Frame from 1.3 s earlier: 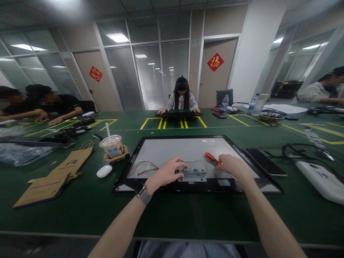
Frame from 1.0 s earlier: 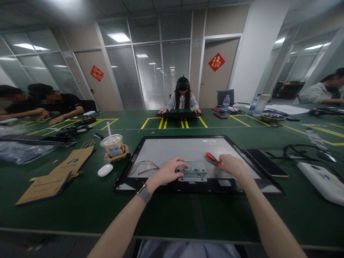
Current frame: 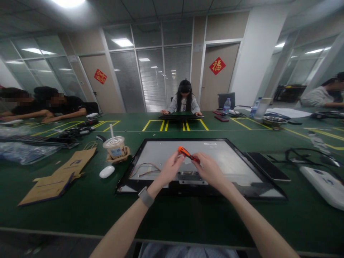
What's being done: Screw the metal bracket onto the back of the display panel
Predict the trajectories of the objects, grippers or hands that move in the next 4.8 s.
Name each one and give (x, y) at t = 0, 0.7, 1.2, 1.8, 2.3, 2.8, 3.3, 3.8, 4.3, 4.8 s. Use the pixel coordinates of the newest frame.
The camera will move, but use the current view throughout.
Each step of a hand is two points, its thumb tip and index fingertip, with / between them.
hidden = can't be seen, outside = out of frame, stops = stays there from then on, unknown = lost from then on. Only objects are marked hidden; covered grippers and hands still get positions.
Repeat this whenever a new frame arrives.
orange and black screwdriver: (187, 153) (175, 156) (177, 158) (182, 157) (184, 154) (187, 157) (186, 157) (183, 157) (184, 158) (180, 160)
left hand: (184, 157)/(186, 149) (176, 153)/(172, 144) (180, 155)/(178, 147) (182, 156)/(182, 147) (186, 150)/(189, 147) (185, 144)/(188, 159) (185, 145)/(183, 155) (179, 144)/(181, 154) (181, 145)/(184, 156) (174, 143)/(179, 156)
right hand: (193, 161)/(190, 159) (205, 156)/(202, 155) (205, 161)/(202, 159) (206, 162)/(202, 159) stops

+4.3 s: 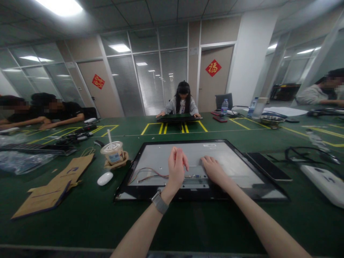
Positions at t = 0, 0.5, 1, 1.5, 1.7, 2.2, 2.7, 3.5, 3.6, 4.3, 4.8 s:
left hand: (180, 148)/(183, 159) (173, 146)/(178, 159) (176, 148)/(179, 156) (185, 156)/(192, 155) (191, 158)/(193, 160) (190, 157)/(192, 161) (186, 153)/(187, 154) (182, 154)/(184, 154) (179, 152)/(182, 152) (175, 151)/(182, 150) (176, 151)/(182, 149)

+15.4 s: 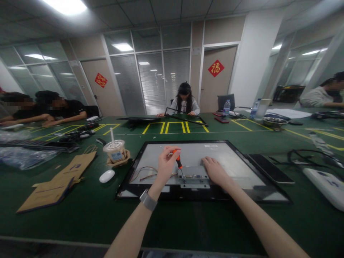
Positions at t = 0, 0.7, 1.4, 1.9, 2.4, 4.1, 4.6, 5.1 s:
black smartphone: (271, 168) (271, 168) (271, 168) (271, 168) (271, 168) (265, 164) (271, 168) (270, 169)
right hand: (209, 166)/(203, 161) (208, 166)/(203, 161) (209, 166)/(203, 160) (209, 166)/(203, 161) (210, 166)/(203, 161) (260, 164)/(269, 160) (282, 168)/(285, 162) unknown

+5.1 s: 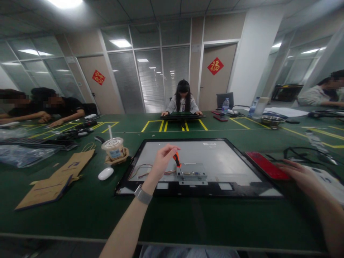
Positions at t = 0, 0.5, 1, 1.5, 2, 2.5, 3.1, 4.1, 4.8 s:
black smartphone: (267, 166) (266, 166) (259, 162) (268, 163) stops

